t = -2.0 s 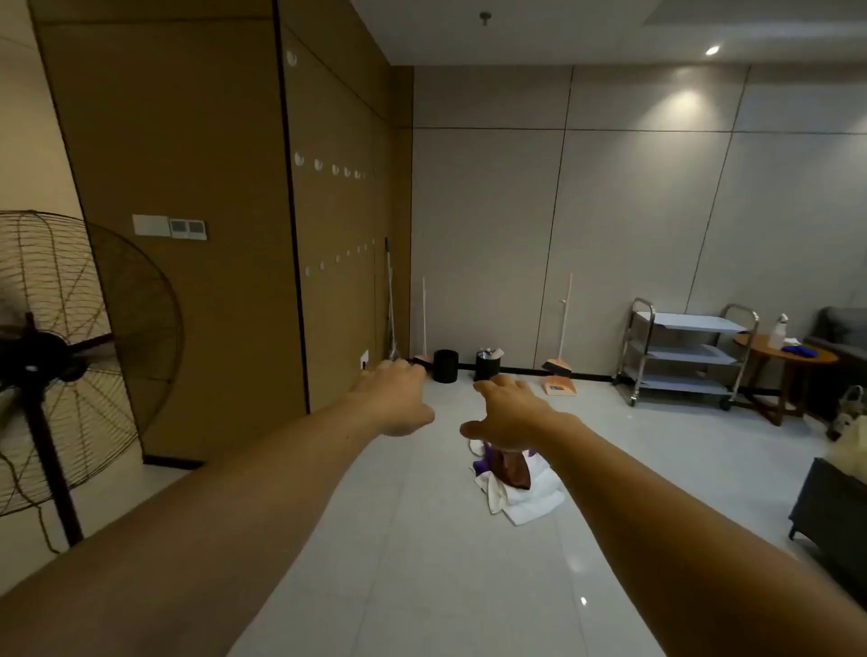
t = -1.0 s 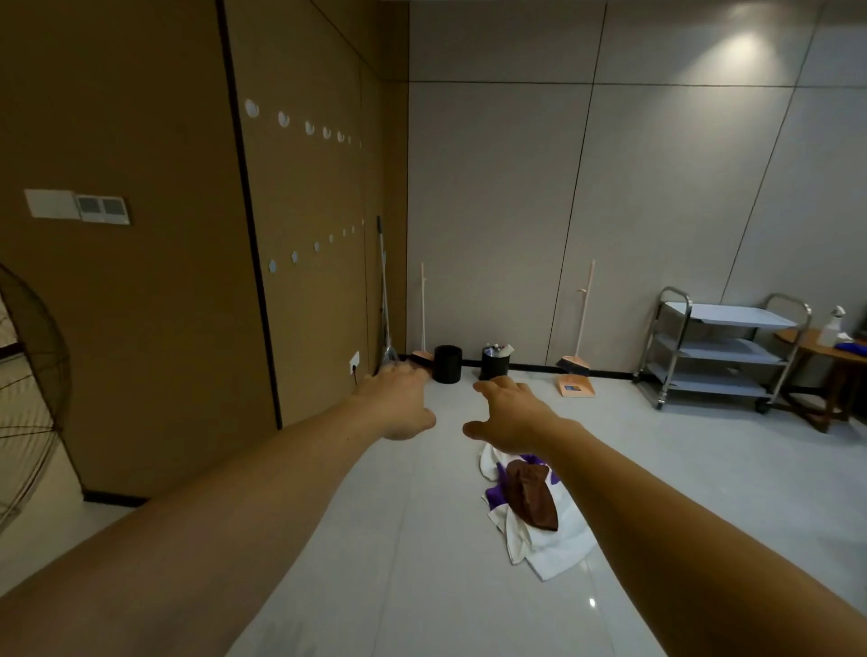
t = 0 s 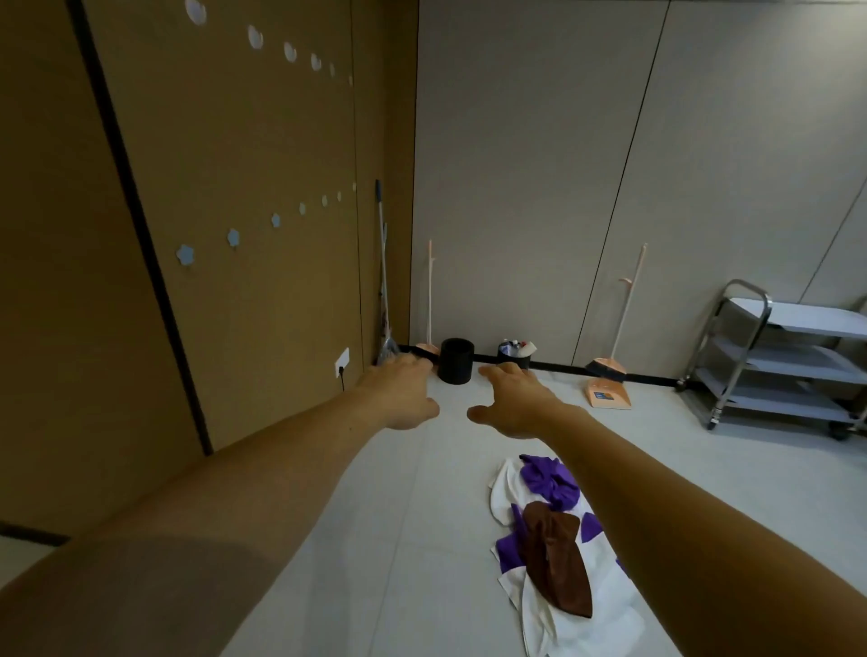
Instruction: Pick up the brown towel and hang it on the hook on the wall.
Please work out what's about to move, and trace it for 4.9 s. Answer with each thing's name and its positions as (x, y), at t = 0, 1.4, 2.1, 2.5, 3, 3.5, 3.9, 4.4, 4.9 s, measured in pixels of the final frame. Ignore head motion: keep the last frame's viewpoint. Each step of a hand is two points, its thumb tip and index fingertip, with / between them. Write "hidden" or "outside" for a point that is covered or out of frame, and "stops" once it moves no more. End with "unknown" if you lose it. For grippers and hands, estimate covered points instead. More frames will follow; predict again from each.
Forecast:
brown towel: (557, 558) (557, 558) (557, 558) (557, 558) (556, 558) (540, 476) (548, 387) (515, 314) (461, 292)
left hand: (436, 400)/(429, 367) (484, 309)/(484, 295) (550, 383)/(555, 378) (541, 462)/(542, 462) (525, 520)/(530, 519) (559, 451)/(560, 451) (557, 341)/(555, 340) (532, 265)/(531, 264) (458, 247)/(460, 249)
right hand: (465, 413)/(480, 368) (497, 315)/(507, 302) (561, 393)/(576, 394) (554, 469)/(560, 476) (544, 548)/(546, 554) (564, 445)/(562, 448) (554, 364)/(558, 369) (524, 286)/(520, 290) (473, 246)/(467, 259)

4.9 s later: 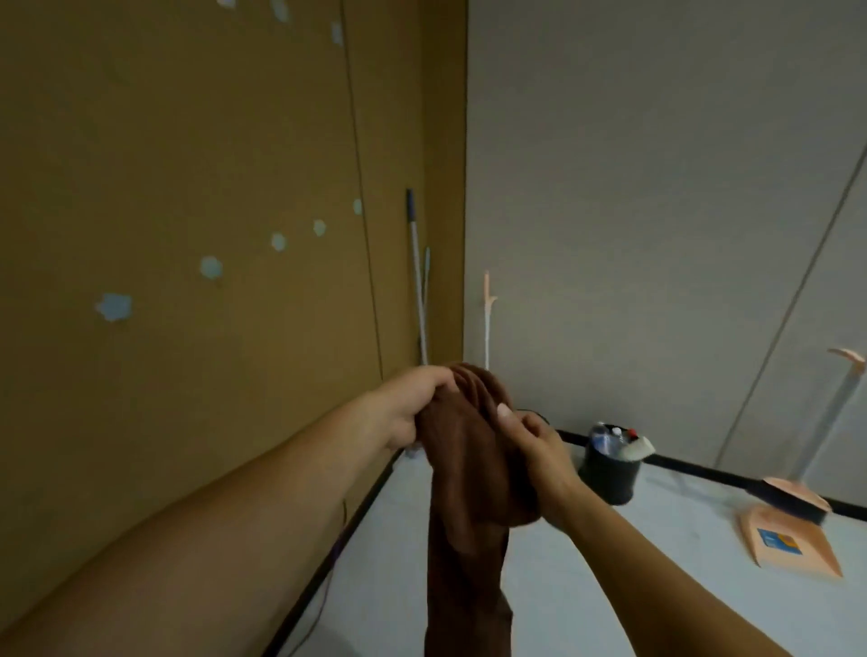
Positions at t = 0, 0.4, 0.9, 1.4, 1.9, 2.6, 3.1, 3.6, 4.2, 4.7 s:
brown towel: (470, 494) (306, 471) (172, 554) (169, 466) (134, 535) (123, 573) (115, 582) (157, 540) (128, 550) (130, 528)
left hand: (457, 396)/(464, 398) (269, 334)/(289, 346) (87, 447)/(129, 462) (36, 409)/(95, 411) outside/(68, 432) outside outside outside outside outside
right hand: (489, 415)/(487, 418) (311, 406)/(308, 409) (156, 387)/(136, 414) (241, 335)/(233, 345) (184, 355)/(170, 370) (168, 386)/(173, 401) (237, 358)/(236, 372) (273, 370)/(276, 388) (225, 403)/(246, 389) (210, 400)/(237, 403)

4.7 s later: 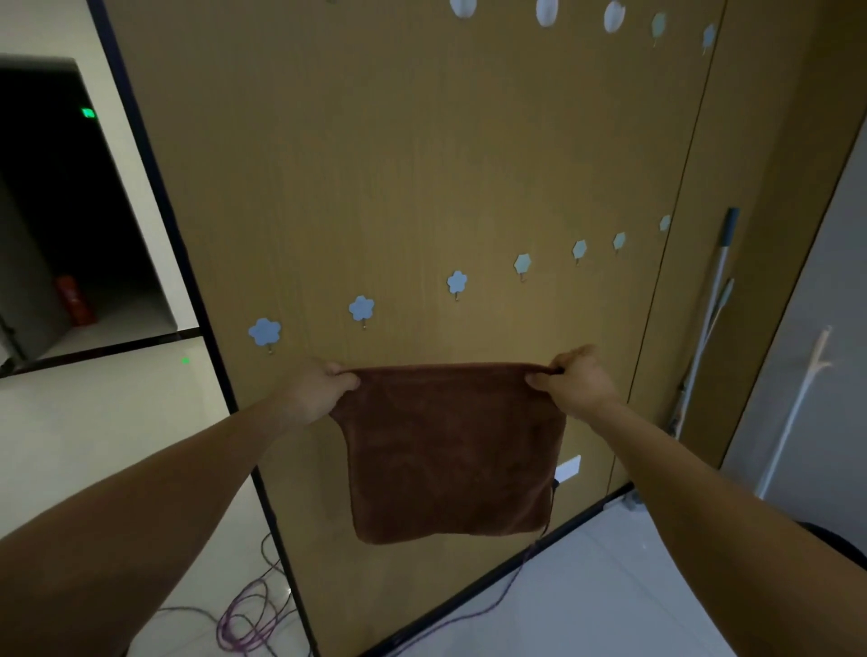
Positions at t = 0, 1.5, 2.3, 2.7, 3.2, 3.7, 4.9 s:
brown towel: (451, 450) (369, 362) (385, 384) (386, 389) (389, 396) (386, 388) (380, 400)
left hand: (356, 378)/(358, 392) (341, 309)/(340, 323) (357, 355)/(341, 359) (377, 357)/(361, 328) (361, 430)/(354, 409) (368, 353)/(356, 329) (515, 601)/(513, 535)
right hand: (528, 376)/(547, 387) (382, 306)/(387, 311) (388, 343)/(395, 336) (376, 359)/(371, 328) (397, 382)/(385, 365) (378, 356)/(371, 335) (564, 592)/(599, 564)

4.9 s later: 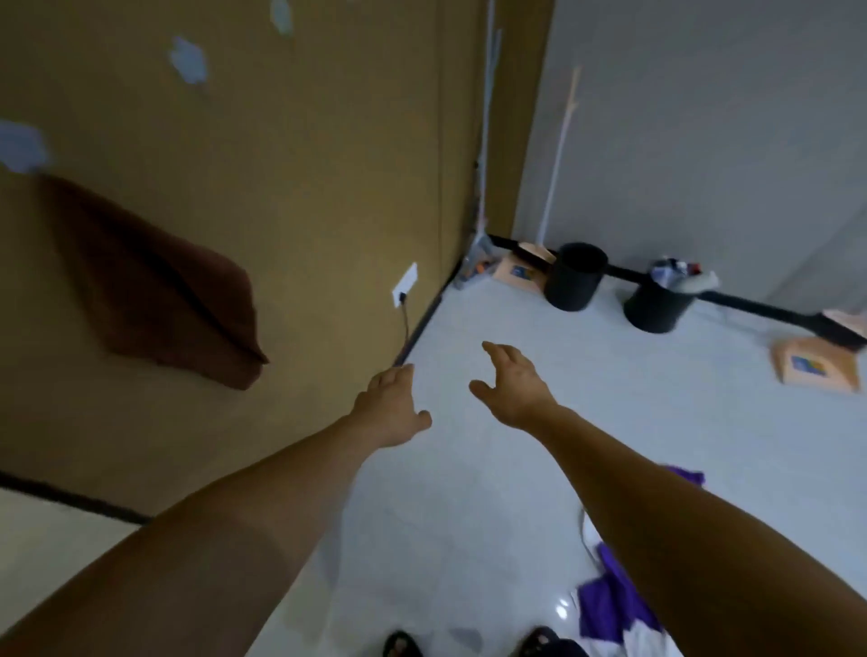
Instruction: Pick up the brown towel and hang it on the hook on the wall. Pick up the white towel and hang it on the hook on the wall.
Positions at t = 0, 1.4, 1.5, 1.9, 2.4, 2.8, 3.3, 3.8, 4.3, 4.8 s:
white towel: hidden outside outside outside outside outside (713, 647) (726, 500) (609, 283) (483, 394)
left hand: (433, 412)/(405, 359) (614, 656)/(618, 630) outside/(621, 633) outside/(637, 646) outside/(628, 656) outside/(618, 652) (707, 638)/(708, 600) (755, 441)/(757, 455) (620, 139)/(613, 150) (543, 267)/(498, 279)
right hand: (471, 380)/(488, 341) outside outside outside outside outside (753, 634)/(753, 645) (809, 424)/(808, 440) (699, 273)/(626, 274) (521, 200)/(499, 223)

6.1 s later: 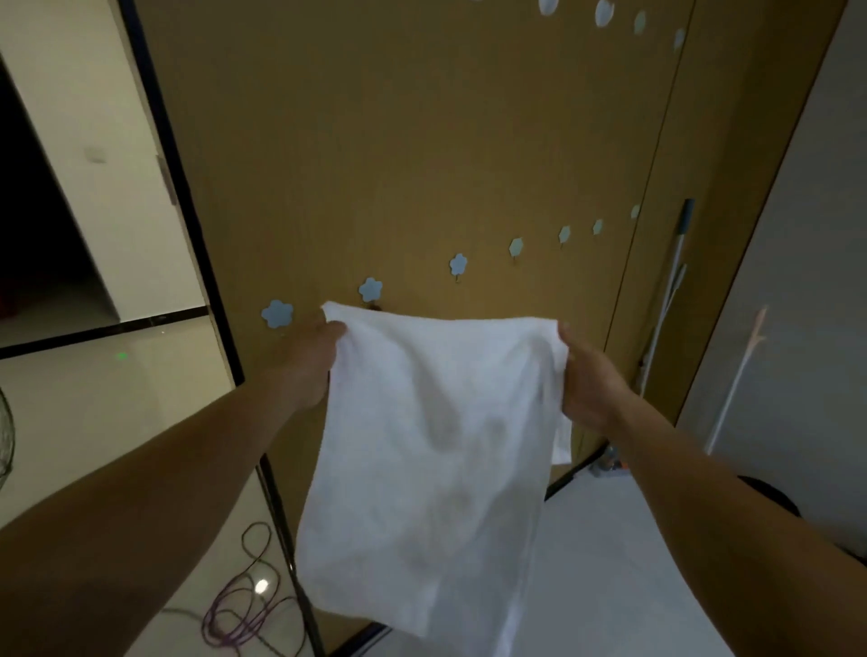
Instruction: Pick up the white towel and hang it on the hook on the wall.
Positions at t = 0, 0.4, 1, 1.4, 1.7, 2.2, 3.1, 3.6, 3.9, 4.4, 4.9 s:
white towel: (433, 461) (430, 429) (426, 418) (421, 451) (406, 435) (416, 448) (371, 422) (352, 462) (307, 491) (295, 460) (315, 410)
right hand: (550, 333)/(529, 350) (518, 351)/(504, 369) (550, 321)/(533, 330) (524, 344)/(525, 353) (526, 333)/(516, 358) (514, 355)/(525, 353) (483, 331)/(492, 336) (417, 306)/(415, 313) (352, 372)/(364, 370) (347, 327)/(355, 336) (320, 328)/(331, 342)

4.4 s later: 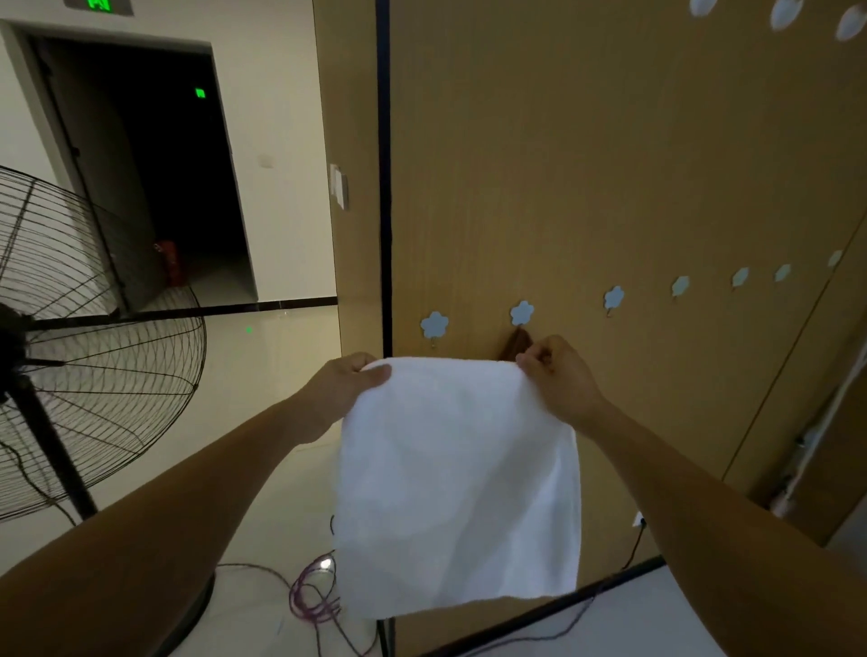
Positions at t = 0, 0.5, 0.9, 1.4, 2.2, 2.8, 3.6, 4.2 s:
white towel: (457, 481) (468, 435) (450, 412) (446, 428) (446, 435) (457, 438) (446, 437) (447, 439)
left hand: (390, 368)/(386, 384) (422, 350)/(426, 357) (417, 328)/(408, 340) (414, 371)/(410, 384) (455, 379)/(424, 358) (426, 414)/(436, 409) (430, 395)/(416, 384) (438, 404)/(412, 375)
right hand: (518, 353)/(525, 363) (480, 347)/(485, 362) (457, 324)/(457, 327) (445, 350)/(453, 358) (439, 383)/(445, 348) (451, 394)/(447, 381) (430, 413)/(440, 390) (465, 416)/(480, 385)

